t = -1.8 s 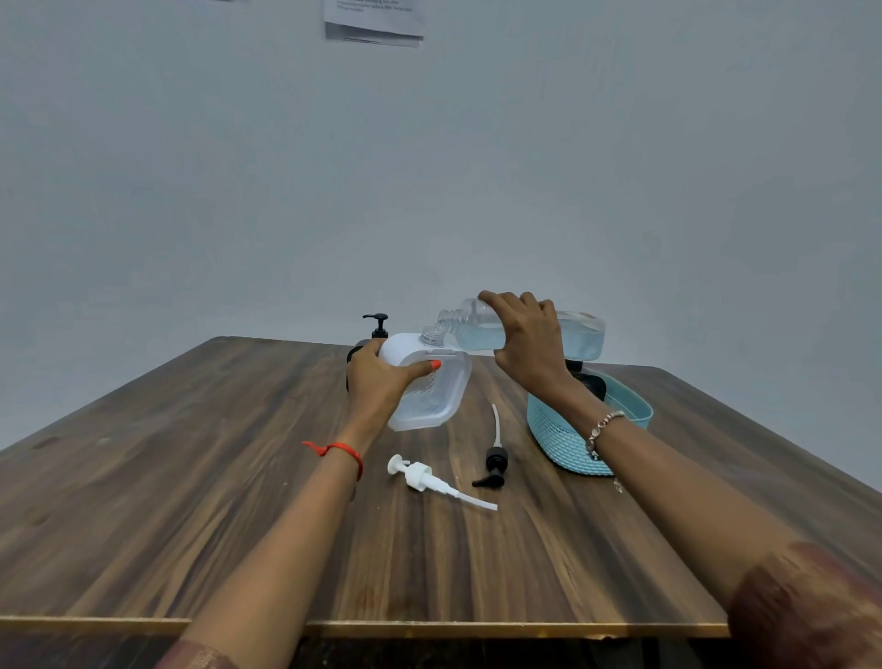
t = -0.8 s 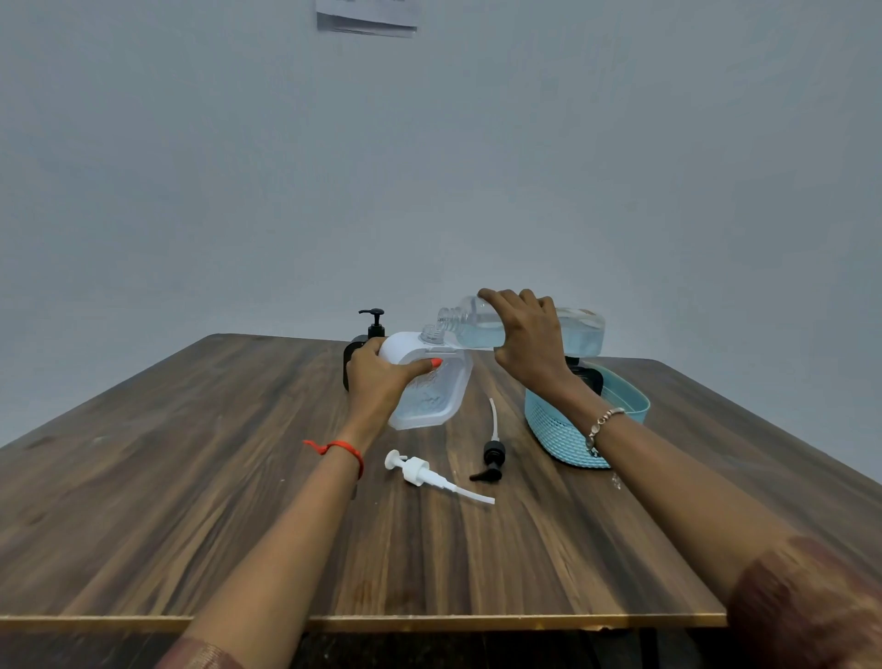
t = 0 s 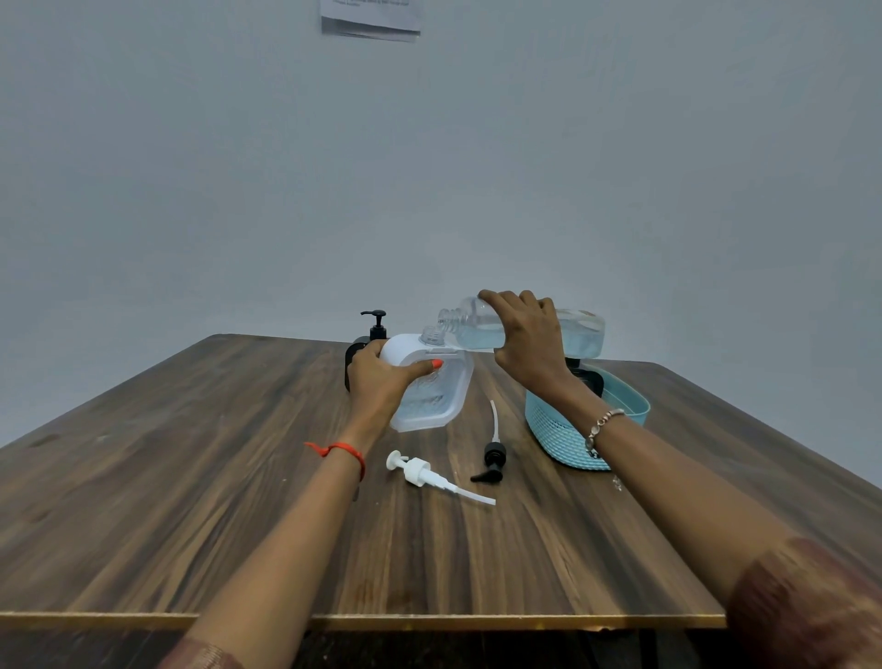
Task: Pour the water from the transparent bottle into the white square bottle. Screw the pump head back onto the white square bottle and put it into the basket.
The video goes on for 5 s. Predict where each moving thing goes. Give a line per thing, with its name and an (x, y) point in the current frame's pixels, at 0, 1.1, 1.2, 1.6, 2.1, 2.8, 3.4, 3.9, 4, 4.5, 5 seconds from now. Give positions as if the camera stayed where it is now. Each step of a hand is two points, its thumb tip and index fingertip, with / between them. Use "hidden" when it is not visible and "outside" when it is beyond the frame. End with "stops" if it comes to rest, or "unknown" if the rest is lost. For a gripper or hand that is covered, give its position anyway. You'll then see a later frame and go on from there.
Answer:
white square bottle: (429, 382) (428, 386) (427, 385) (421, 385) (402, 391) (398, 401) (397, 394) (407, 382) (414, 382) (442, 386) (445, 380)
tall transparent bottle: (524, 328) (522, 331) (521, 332) (505, 330) (461, 364) (457, 384) stops
white pump head: (425, 475) (425, 475) (425, 475) (425, 475) (425, 475) (425, 475) (423, 475) (494, 341) (508, 289) (466, 239) (449, 315)
left hand: (438, 361)/(408, 348) (437, 364)/(407, 350) (436, 364)/(407, 350) (430, 365)/(404, 347) (404, 379)/(389, 344) (397, 385)/(387, 361) (395, 376)/(382, 351) (406, 360)/(389, 330) (415, 360)/(400, 334) (442, 365)/(427, 337) (447, 355)/(430, 331)
right hand: (513, 342)/(486, 297) (509, 343)/(484, 299) (508, 342)/(484, 299) (483, 342)/(479, 292) (445, 358)/(464, 328) (440, 381)/(464, 337) (400, 466)/(413, 465) (483, 337)/(486, 342) (500, 277)/(501, 278) (458, 237)/(466, 234) (434, 314)/(440, 308)

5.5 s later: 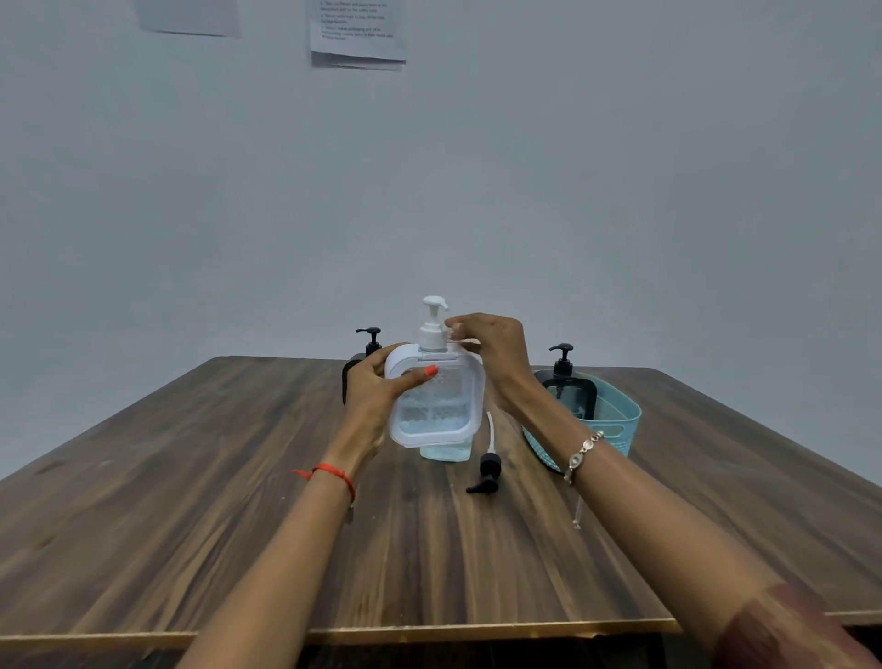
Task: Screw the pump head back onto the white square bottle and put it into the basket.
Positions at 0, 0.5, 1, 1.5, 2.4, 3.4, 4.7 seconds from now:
white square bottle: (436, 396) (434, 399) (441, 404) (443, 409) (462, 417) (590, 371) (582, 409)
white pump head: (434, 335) (434, 340) (446, 343) (447, 347) (458, 354) (584, 326) (576, 378)
left hand: (437, 370)/(420, 347) (437, 376)/(419, 351) (444, 381)/(420, 344) (445, 385)/(428, 357) (461, 392)/(442, 362) (588, 345)/(573, 343) (580, 401)/(557, 393)
right hand: (454, 332)/(444, 331) (435, 340)/(439, 343) (412, 342)/(444, 339) (416, 352)/(457, 353) (437, 358)/(452, 366) (613, 354)/(608, 337) (602, 403)/(591, 388)

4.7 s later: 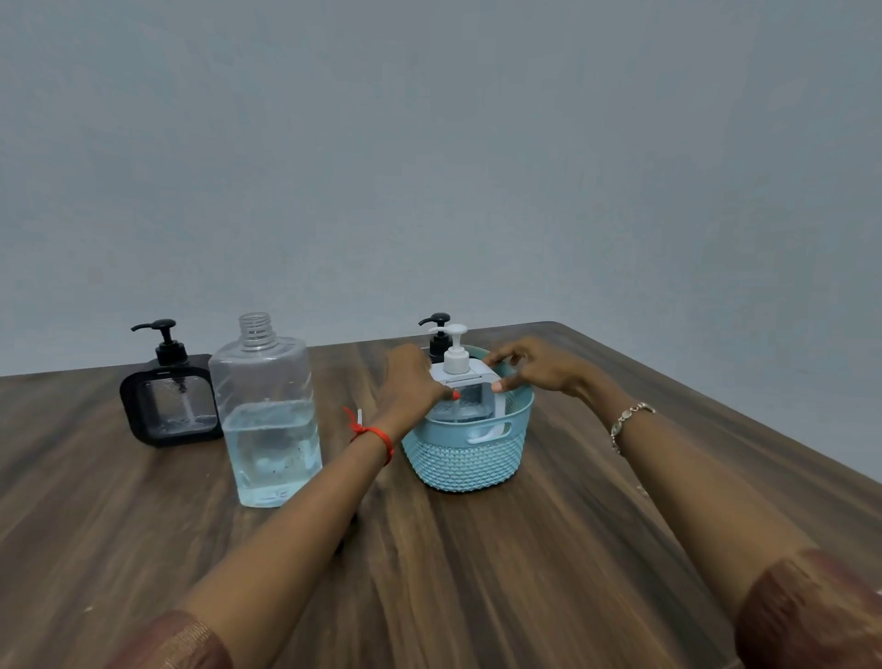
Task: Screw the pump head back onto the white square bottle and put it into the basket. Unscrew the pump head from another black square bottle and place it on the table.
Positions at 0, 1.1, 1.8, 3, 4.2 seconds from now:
black square bottle: (175, 401) (175, 401) (175, 401) (107, 409) (173, 494)
black pump head: (171, 350) (171, 350) (171, 350) (79, 337) (125, 398)
left hand: (462, 390)/(432, 384) (434, 380)/(418, 379) (85, 346)/(49, 324) (102, 390)/(86, 369) (126, 490)/(136, 442)
right hand: (491, 387)/(478, 368) (479, 356)/(487, 357) (126, 332)/(130, 307) (117, 401)/(93, 362) (163, 402)/(121, 351)

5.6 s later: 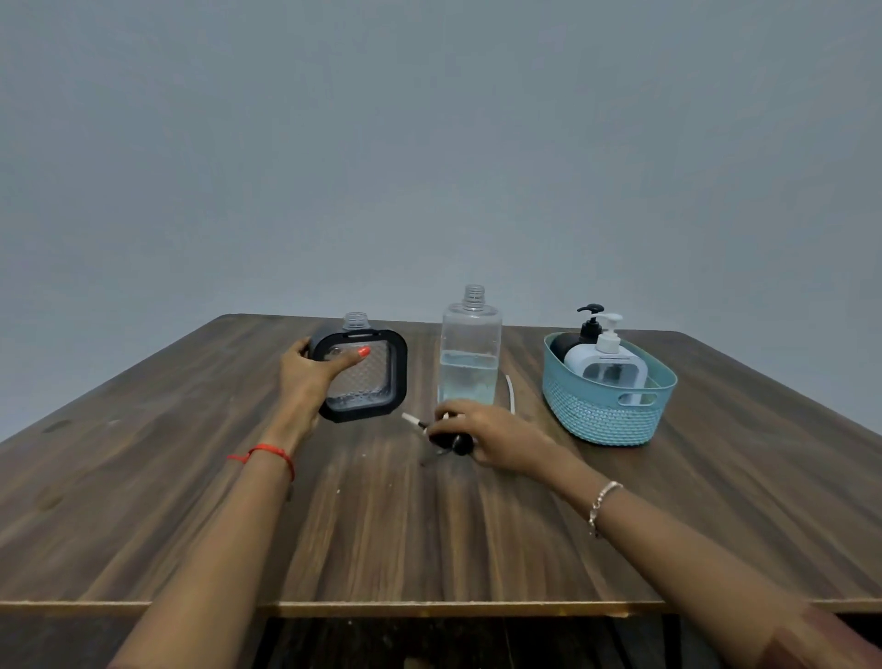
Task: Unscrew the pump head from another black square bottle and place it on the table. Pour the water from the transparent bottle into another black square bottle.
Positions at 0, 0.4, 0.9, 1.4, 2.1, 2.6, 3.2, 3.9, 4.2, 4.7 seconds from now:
tall transparent bottle: (470, 359) (470, 359) (470, 359) (468, 363) (524, 296) (550, 297) (555, 299) stops
black square bottle: (361, 374) (369, 370) (383, 371) (402, 375) (423, 359) (444, 356) (450, 362) (450, 368) (449, 372) (451, 377)
black pump head: (445, 437) (434, 453) stops
left hand: (365, 351)/(339, 340) (375, 350)/(348, 337) (389, 350)/(364, 335) (407, 356)/(387, 339) (431, 342)/(403, 319) (456, 337)/(421, 313) (463, 343)/(429, 320) (463, 352)/(431, 327) (463, 354)/(433, 332) (462, 359)/(432, 336)
right hand: (461, 437)/(427, 428) (449, 442)/(413, 433) (483, 367)/(494, 343) (447, 348)/(467, 323) (501, 311)/(503, 255) (537, 312)/(513, 257) (543, 311)/(516, 262) (544, 316)/(513, 268) (542, 319)/(511, 271) (547, 321)/(513, 275)

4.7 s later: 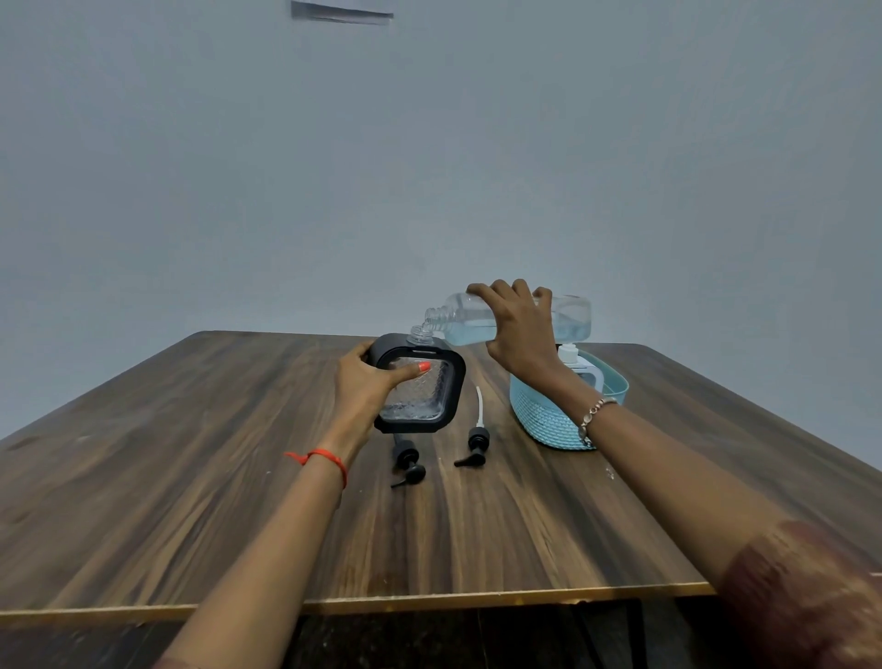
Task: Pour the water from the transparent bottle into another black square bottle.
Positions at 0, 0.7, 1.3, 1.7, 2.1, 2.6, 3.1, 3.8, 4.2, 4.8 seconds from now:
left hand: (428, 368)/(400, 347) (428, 370)/(396, 350) (427, 372)/(396, 354) (427, 373)/(396, 354) (427, 375)/(393, 355) (425, 376)/(392, 355) (423, 379)/(391, 356) stops

